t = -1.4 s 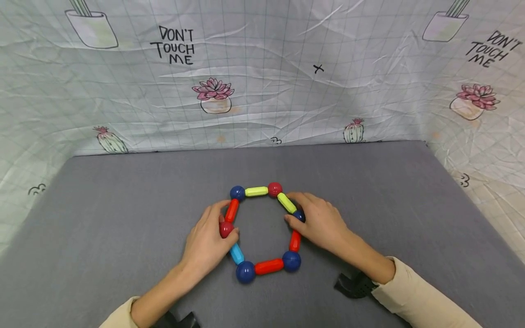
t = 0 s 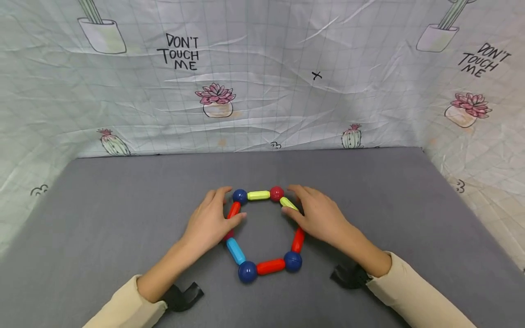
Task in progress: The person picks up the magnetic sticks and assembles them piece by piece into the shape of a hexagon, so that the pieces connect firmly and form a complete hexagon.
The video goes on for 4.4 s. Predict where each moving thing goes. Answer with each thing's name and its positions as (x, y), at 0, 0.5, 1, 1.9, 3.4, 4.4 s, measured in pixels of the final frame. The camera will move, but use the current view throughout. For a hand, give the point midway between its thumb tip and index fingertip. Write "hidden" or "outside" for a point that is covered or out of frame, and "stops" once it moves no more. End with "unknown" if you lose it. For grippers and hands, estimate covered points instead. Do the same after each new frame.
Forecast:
left hand: (236, 204) (239, 204) (240, 203) (239, 209) (241, 215) (227, 217)
right hand: (283, 201) (275, 196) (277, 193) (287, 204) (295, 213) (286, 214)

